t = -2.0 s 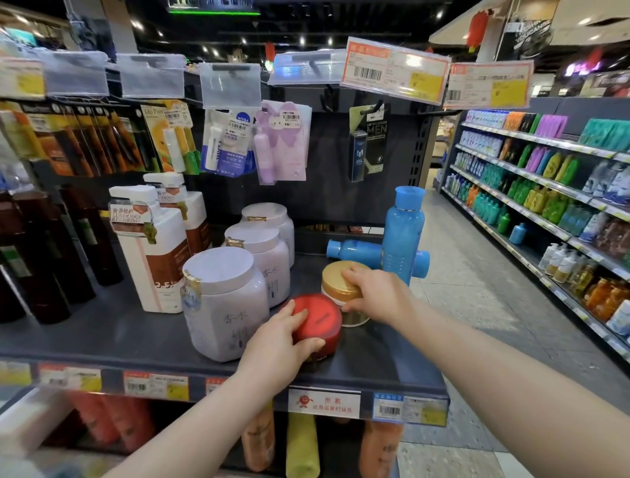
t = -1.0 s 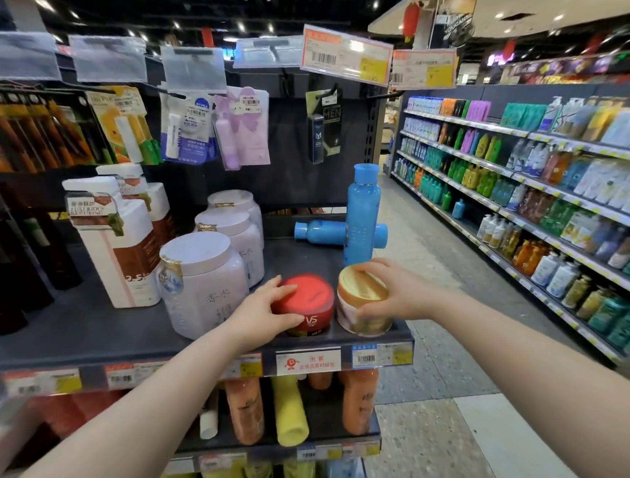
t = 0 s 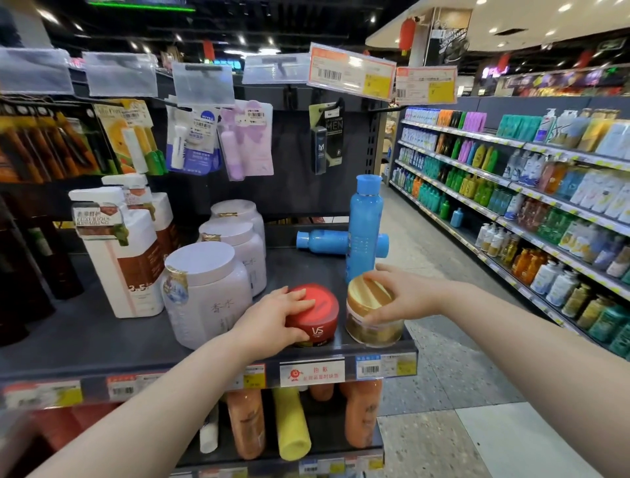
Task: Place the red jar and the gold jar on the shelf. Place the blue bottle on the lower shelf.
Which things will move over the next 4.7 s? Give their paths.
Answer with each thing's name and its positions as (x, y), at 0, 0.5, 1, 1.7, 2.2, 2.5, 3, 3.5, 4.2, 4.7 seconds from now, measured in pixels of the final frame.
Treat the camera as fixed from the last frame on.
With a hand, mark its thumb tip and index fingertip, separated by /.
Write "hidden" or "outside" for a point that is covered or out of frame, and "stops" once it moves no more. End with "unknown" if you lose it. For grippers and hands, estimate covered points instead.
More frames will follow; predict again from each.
blue bottle: (364, 228) (364, 228) (362, 229) (307, 223) (306, 221) (310, 211) (297, 267) hidden hidden outside
blue bottle: (340, 242) (340, 242) (340, 242) (350, 241) (341, 249) (374, 242) (398, 258) outside outside outside
left hand: (309, 332)/(316, 290) (331, 319)/(319, 293) (345, 253)/(320, 225) (328, 228)/(295, 206) (326, 226)/(297, 201) (326, 219)/(300, 190) (321, 269)/(291, 235) unknown
right hand: (359, 316)/(359, 273) (361, 279)/(366, 260) (351, 231)/(366, 215) (356, 241)/(355, 226) (351, 266)/(358, 238) (375, 260)/(380, 236) (393, 266)/(387, 261) outside outside outside

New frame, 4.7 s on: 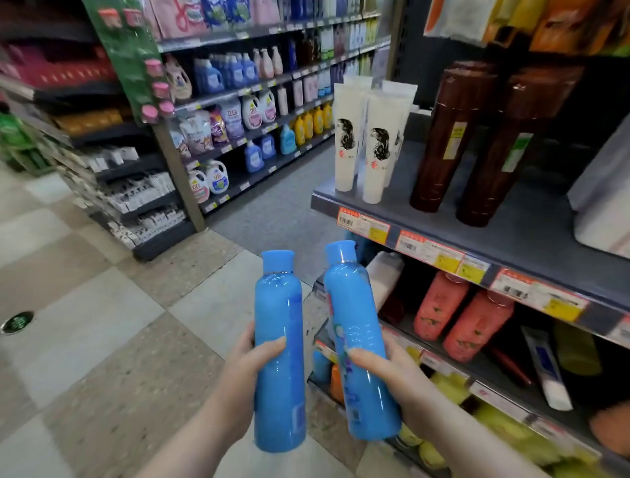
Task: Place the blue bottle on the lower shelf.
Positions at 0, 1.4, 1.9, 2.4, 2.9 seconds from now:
blue bottle: (280, 352) (289, 277) (289, 280) (295, 282) (303, 289)
blue bottle: (360, 341) (337, 244) (344, 249) (340, 253) (340, 253)
left hand: (287, 346)/(288, 321) (293, 273)/(295, 260) (294, 275)/(297, 262) (296, 280)/(304, 266) (303, 291)/(314, 275)
right hand: (346, 358)/(343, 337) (326, 258)/(342, 241) (331, 265)/(354, 244) (364, 270)/(393, 269) (363, 276)/(394, 265)

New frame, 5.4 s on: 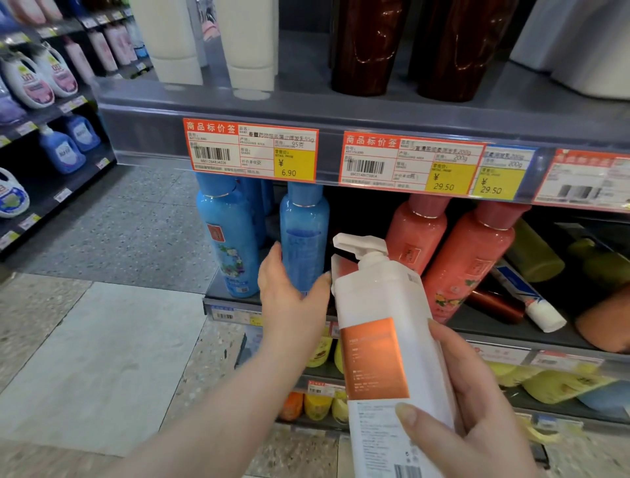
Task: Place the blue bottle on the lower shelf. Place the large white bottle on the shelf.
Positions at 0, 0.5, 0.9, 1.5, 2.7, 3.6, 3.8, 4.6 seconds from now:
large white pump bottle: hidden (471, 436) hidden hidden hidden outside outside outside

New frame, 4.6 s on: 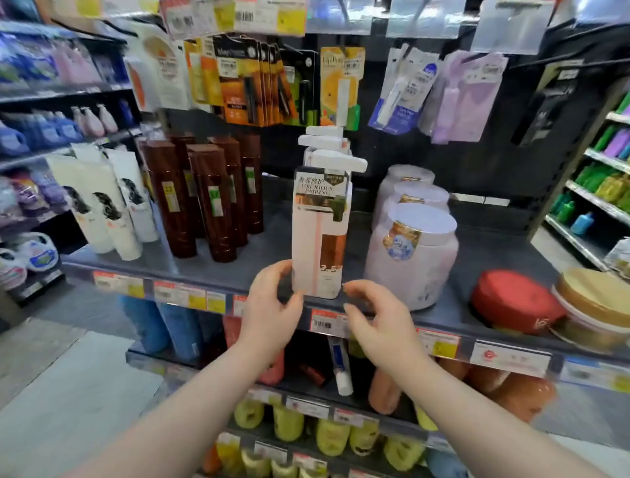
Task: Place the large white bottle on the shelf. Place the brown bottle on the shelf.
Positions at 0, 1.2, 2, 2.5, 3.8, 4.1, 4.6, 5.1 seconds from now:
brown bottle: (311, 373) (306, 363) (309, 398) (209, 372) (223, 222) (219, 227) (225, 229) (227, 229)
left hand: (298, 289)/(297, 261) (302, 378)/(299, 375) (318, 411)/(311, 393) (229, 390)/(223, 361) (180, 239)/(168, 213) (182, 235)/(154, 198) (196, 233)/(165, 202) (193, 236)/(176, 219)
right hand: (344, 307)/(338, 283) (309, 382)/(320, 369) (317, 455)/(329, 425) (236, 460)/(248, 403) (207, 232)/(225, 211) (198, 239)/(221, 216) (202, 270)/(216, 248) (204, 270)/(222, 250)

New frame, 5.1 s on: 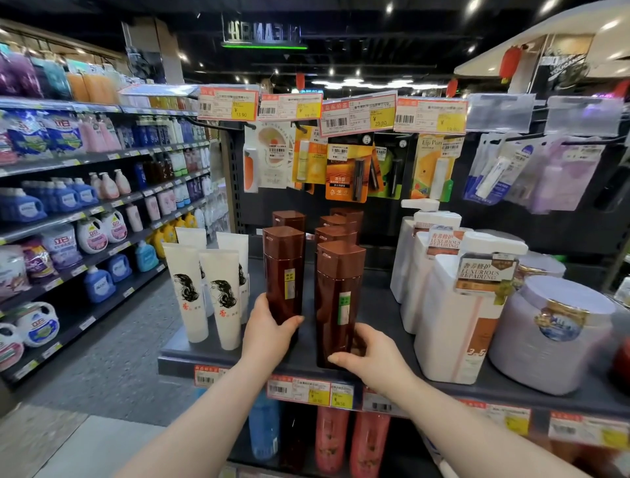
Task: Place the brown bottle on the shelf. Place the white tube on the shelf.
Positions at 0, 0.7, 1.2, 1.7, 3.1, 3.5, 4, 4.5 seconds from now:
brown bottle: (338, 305) (337, 305) (337, 305) (339, 303) (304, 305) stops
white tube: (438, 457) (438, 457) (438, 457) (438, 457) (438, 457) (435, 441) (430, 454) outside
left hand: (302, 314)/(282, 296) (301, 318)/(281, 299) (299, 319)/(275, 293) (301, 323)/(273, 290) outside (430, 469)/(417, 452) (432, 463)/(408, 452) outside
right hand: (327, 354)/(335, 328) (325, 355)/(334, 329) (326, 355)/(333, 328) (327, 355)/(337, 325) outside (446, 467)/(444, 452) (436, 472)/(437, 463) outside

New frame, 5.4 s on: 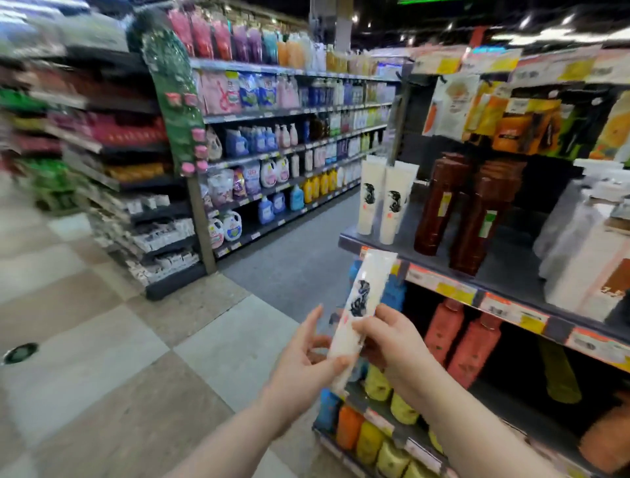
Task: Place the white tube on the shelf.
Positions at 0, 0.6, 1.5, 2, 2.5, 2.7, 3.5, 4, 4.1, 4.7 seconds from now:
white tube: (359, 310) (224, 233) (305, 132) (354, 142) (377, 174) (378, 182) stops
left hand: (347, 356)/(327, 307) (211, 274)/(210, 265) (304, 152)/(303, 145) (353, 161)/(356, 150) (376, 193)/(385, 182) (377, 201)/(383, 188) (375, 204)/(384, 197) (373, 188)/(384, 179) (370, 178)/(378, 167) (336, 163)/(336, 155)
right hand: (349, 328)/(342, 317) (217, 233)/(214, 233) (304, 120)/(308, 108) (360, 117)/(364, 113) (382, 152)/(383, 149) (387, 162)/(385, 158) (385, 165)/(385, 162) (376, 151)/(380, 149) (370, 142)/(375, 140) (333, 132)/(336, 130)

